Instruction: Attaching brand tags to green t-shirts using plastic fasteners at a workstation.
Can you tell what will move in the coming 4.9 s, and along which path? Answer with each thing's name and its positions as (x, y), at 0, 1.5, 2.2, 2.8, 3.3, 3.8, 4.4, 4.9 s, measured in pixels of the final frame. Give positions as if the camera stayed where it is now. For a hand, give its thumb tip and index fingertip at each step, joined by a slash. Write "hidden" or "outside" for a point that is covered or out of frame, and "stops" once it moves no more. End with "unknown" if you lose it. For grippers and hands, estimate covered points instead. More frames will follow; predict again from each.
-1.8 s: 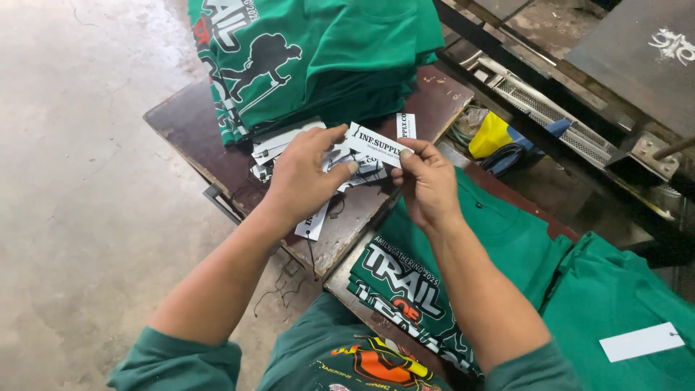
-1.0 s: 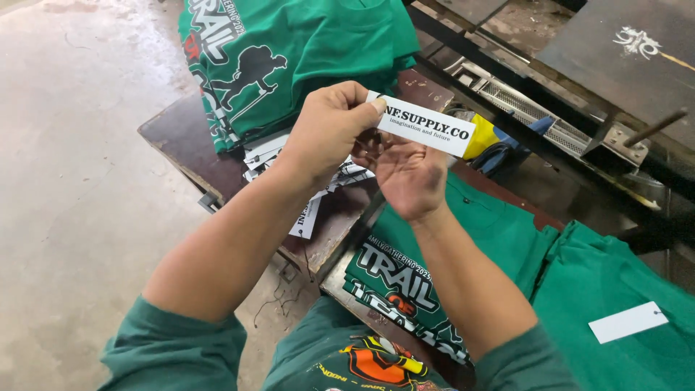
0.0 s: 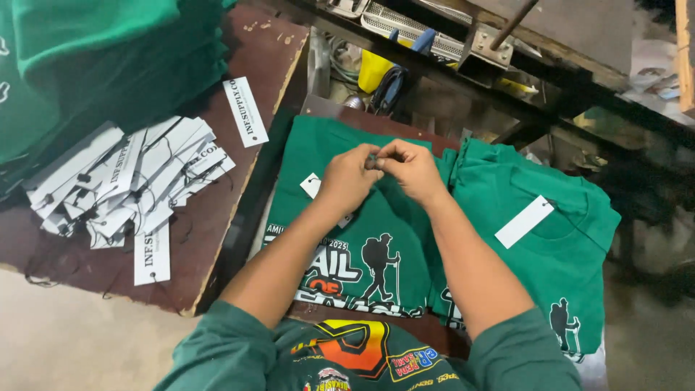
white brand tag with black string fastener: (316, 189) (336, 208) stops
left hand: (379, 176)/(377, 155) (358, 140)/(354, 147) stops
right hand: (378, 164)/(377, 157) (372, 145)/(377, 137) (367, 152)/(371, 147) (371, 145)/(373, 147) stops

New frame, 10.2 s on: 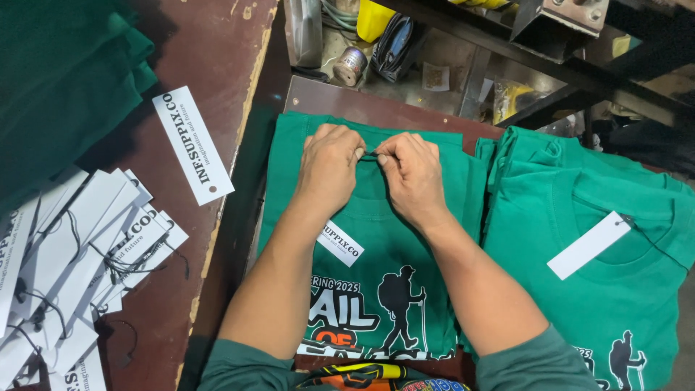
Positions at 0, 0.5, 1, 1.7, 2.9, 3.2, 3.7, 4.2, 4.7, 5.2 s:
left hand: (358, 148)/(361, 157) (355, 149)/(360, 157) (359, 150)/(363, 158) (362, 154)/(363, 158) (361, 153)/(364, 156) (362, 153)/(365, 156) (363, 152)/(366, 154) (364, 151)/(366, 153) (375, 154)/(375, 160) (348, 132)/(350, 138)
right hand: (378, 154)/(383, 160) (379, 153)/(381, 160) (378, 154)/(382, 161) (380, 155)/(384, 150) (382, 155)/(386, 164) (383, 155)/(387, 163) (382, 155)/(386, 162) (380, 156)/(384, 162) (381, 155)/(382, 156) (374, 150)/(375, 145)

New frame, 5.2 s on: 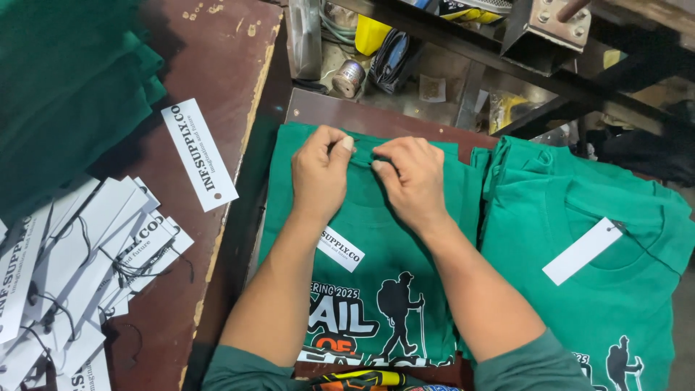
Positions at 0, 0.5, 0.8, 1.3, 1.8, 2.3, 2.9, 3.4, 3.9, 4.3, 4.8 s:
left hand: (347, 141)/(350, 146) (366, 160)/(364, 165) (356, 153)/(352, 157) (341, 144)/(338, 147) (342, 144)/(340, 145) (343, 144)/(339, 147) (347, 148)/(345, 148) (355, 154)/(352, 155) (352, 153)/(349, 165) stops
right hand: (373, 158)/(374, 154) (379, 160)/(375, 165) (375, 162)/(373, 167) (381, 151)/(383, 153) (372, 159)/(371, 155) (374, 155)/(376, 156) (375, 174)/(382, 160) (381, 160)/(383, 164) (382, 159)/(383, 166) (374, 168)/(378, 167) (377, 165)/(378, 167)

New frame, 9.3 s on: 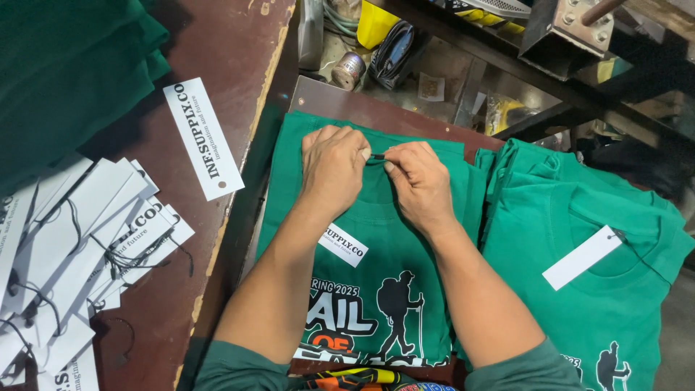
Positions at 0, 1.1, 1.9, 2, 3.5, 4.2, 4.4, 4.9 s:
left hand: (363, 153)/(361, 159) (363, 152)/(361, 159) (363, 152)/(360, 158) (364, 151)/(361, 158) (365, 151)/(361, 159) (372, 153)/(372, 158) (377, 157)/(375, 157) (369, 153)/(368, 152)

